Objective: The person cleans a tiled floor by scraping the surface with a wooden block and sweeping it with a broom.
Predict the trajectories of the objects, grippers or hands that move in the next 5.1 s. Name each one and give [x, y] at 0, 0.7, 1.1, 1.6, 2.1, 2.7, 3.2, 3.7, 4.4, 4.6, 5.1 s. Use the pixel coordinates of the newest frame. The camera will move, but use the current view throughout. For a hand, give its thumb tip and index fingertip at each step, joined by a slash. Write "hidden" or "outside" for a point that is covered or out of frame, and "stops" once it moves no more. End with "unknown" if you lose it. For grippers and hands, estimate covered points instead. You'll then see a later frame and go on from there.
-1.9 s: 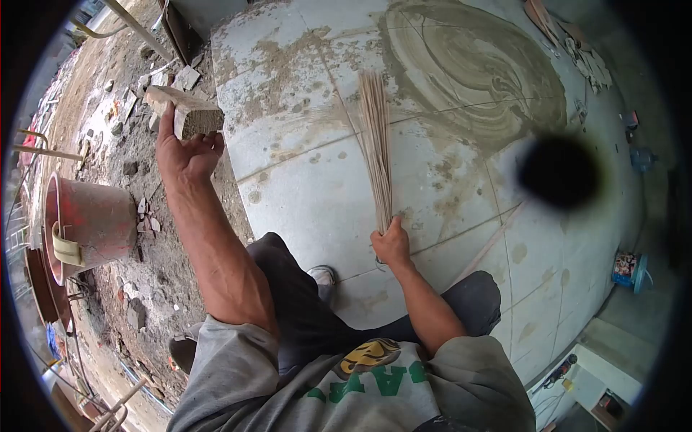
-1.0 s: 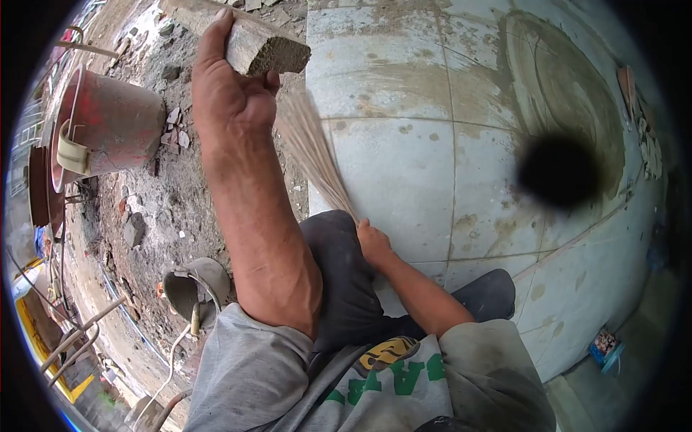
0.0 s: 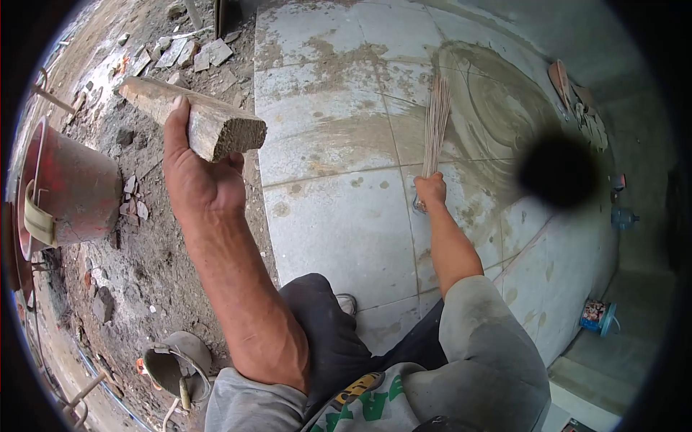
long wooden block: [195, 113] [184, 113] [223, 84] [263, 72] [195, 73] [181, 86] [286, 67] [361, 88] [367, 98] [364, 84] [373, 78]
stick broom: [434, 140] [384, 132] [229, 220] [462, 115] [252, 161] [287, 127] [271, 205] stops
left hand: [180, 102]/[190, 103] [183, 101]/[195, 98] [232, 76]/[238, 77] [281, 71]/[286, 77] [217, 87]/[210, 100] [199, 98]/[203, 104] [305, 115]/[270, 117] [368, 132]/[339, 135] [374, 138]/[362, 160] [374, 122]/[364, 140] [377, 107]/[387, 125]
right hand: [418, 183]/[431, 181] [367, 189]/[381, 184] [305, 237]/[302, 220] [455, 160]/[466, 160] [297, 168]/[296, 156] [328, 158]/[332, 145] [339, 173]/[337, 181] [370, 114]/[352, 120] [378, 122]/[379, 136] [373, 98]/[378, 115] [374, 89]/[376, 106]

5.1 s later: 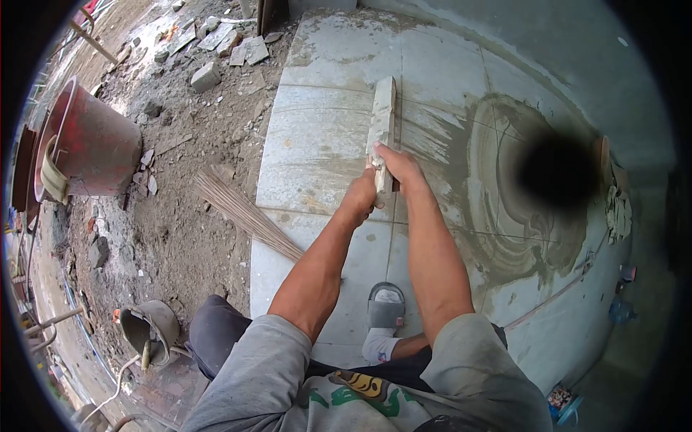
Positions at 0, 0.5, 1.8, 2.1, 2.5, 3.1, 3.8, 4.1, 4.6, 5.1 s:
long wooden block: [382, 132] [377, 151] [377, 124] [318, 120] [194, 130] [191, 134] [156, 154] [127, 163] [154, 114] [219, 88]
stick broom: [259, 225] [259, 225] [259, 225] [259, 225] [271, 230] [191, 248] [357, 100] [457, 110] [260, 95] [512, 86]
left hand: [374, 167]/[381, 187] [362, 188]/[381, 205] [368, 153]/[379, 179] [314, 148]/[317, 171] [200, 140]/[214, 148] [187, 145]/[201, 147] [162, 153]/[178, 155] [130, 170]/[141, 174] [155, 138]/[166, 140] [216, 104]/[222, 112]
right hand: [378, 146]/[379, 162] [372, 168]/[397, 169] [375, 133]/[383, 150] [335, 221]/[346, 217] [315, 273]/[322, 258] [279, 305]/[285, 292] [384, 167]/[405, 149] [435, 137]/[448, 141] [320, 125]/[322, 116] [491, 94]/[497, 103]

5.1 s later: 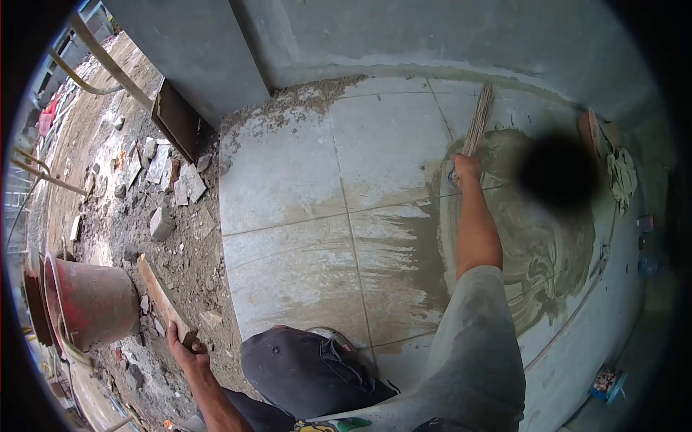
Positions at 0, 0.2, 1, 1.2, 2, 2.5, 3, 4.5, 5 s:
long wooden block: [163, 302] [158, 295] [169, 299] [172, 300] [178, 308] [176, 311] [180, 325] [182, 339] [187, 341]
stick broom: [475, 135] [392, 130] [315, 143] [327, 148] [297, 140] [339, 140] [298, 161] [196, 220] [203, 211]
left hand: [169, 322]/[178, 323] [166, 313]/[175, 315] [177, 315]/[187, 316] [180, 319]/[191, 319] [192, 328]/[200, 328] [189, 331]/[199, 332] [195, 344]/[204, 344] [202, 363]/[211, 362] [204, 364]/[213, 363]
right hand: [452, 159]/[462, 162] [391, 175]/[403, 166] [327, 190]/[342, 176] [342, 199]/[356, 186] [347, 187]/[354, 170] [363, 188]/[377, 176] [327, 205]/[340, 191] [236, 256]/[243, 239] [251, 240]/[260, 223]

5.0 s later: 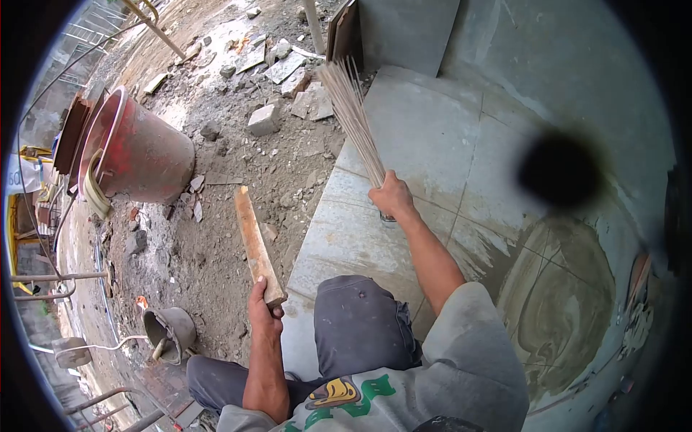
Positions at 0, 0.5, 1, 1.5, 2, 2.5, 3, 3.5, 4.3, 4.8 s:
long wooden block: [256, 246] [246, 257] [257, 241] [272, 223] [268, 237] [216, 238] [198, 269] [201, 283] [82, 375] [93, 385]
stick broom: [362, 138] [314, 226] [532, 224] [398, 232] [485, 220] [548, 210] [278, 244] [314, 266] [108, 405] hidden
left hand: [262, 278]/[270, 281] [254, 285]/[263, 287] [260, 271]/[269, 272] [267, 258]/[279, 259] [264, 260]/[279, 257] [223, 277]/[233, 275] [206, 297]/[217, 294] [205, 309]/[216, 309] [79, 379]/[86, 385] [84, 395]/[94, 393]
right hand: [382, 190]/[394, 180] [361, 267]/[370, 252] [502, 245]/[509, 252] [414, 294]/[424, 283] [362, 294]/[363, 278] [518, 231]/[522, 234] [336, 260]/[341, 244] [359, 301]/[370, 281] outside unknown

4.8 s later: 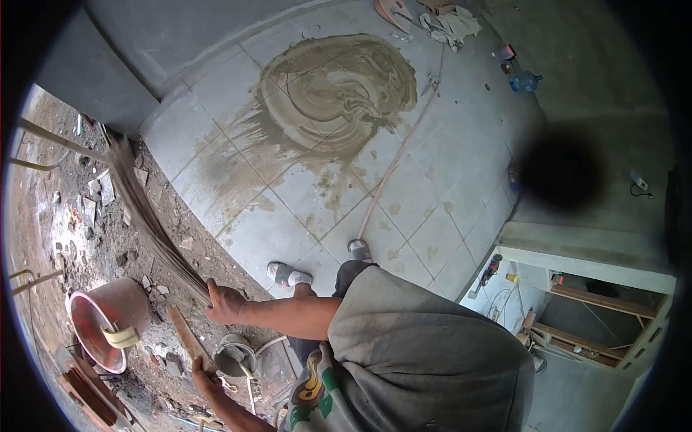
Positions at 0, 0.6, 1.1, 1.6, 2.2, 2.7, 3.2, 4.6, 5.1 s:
long wooden block: [190, 340] [252, 321] [316, 274] [298, 286] [289, 303] [290, 280] [298, 289] [333, 256] [282, 228]
stick broom: [164, 246] [401, 201] [455, 252] [455, 255] [446, 266] [453, 280] [452, 278] [477, 289] [461, 257]
left hand: [196, 359]/[200, 354] [285, 336]/[287, 337] [348, 293]/[342, 303] [324, 309]/[319, 319] [305, 321]/[303, 329] [305, 301]/[302, 313] [321, 300]/[318, 313] [382, 293]/[375, 289] [324, 255]/[316, 258]
right hand: [215, 309]/[215, 284] [424, 235]/[421, 228] [470, 276]/[472, 273] [462, 283]/[466, 281] [453, 300]/[457, 296] [454, 312]/[459, 312] [455, 308]/[458, 309] [476, 306]/[476, 308] [468, 285]/[473, 287]

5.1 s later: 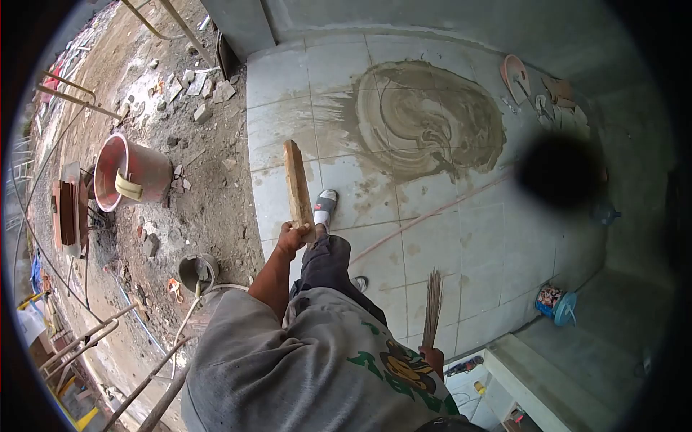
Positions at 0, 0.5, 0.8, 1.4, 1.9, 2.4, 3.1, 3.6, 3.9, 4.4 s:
long wooden block: [298, 189] [295, 118] [300, 128] [307, 134] [307, 134] [307, 134] [307, 134] [307, 134] [307, 134] hidden
stick broom: [431, 319] [413, 300] [416, 303] [404, 270] [405, 214] [409, 284] [372, 349] [362, 358] [352, 372] [316, 377]
left hand: [307, 223]/[301, 223] [303, 142]/[291, 138] [311, 151]/[299, 146] [309, 155]/[296, 153] [300, 118]/[293, 122] [310, 153]/[300, 151] [310, 196]/[300, 186] [372, 183]/[365, 183] [381, 196]/[374, 193] [403, 215]/[397, 209]
right hand: [419, 349]/[423, 356] [407, 327]/[410, 333] [410, 326]/[414, 330] [396, 297]/[403, 306] [392, 250]/[398, 262] [384, 304]/[381, 312] [356, 358]/[352, 362] [341, 357]/[332, 358] [333, 374]/[326, 368] [299, 371]/[294, 364]

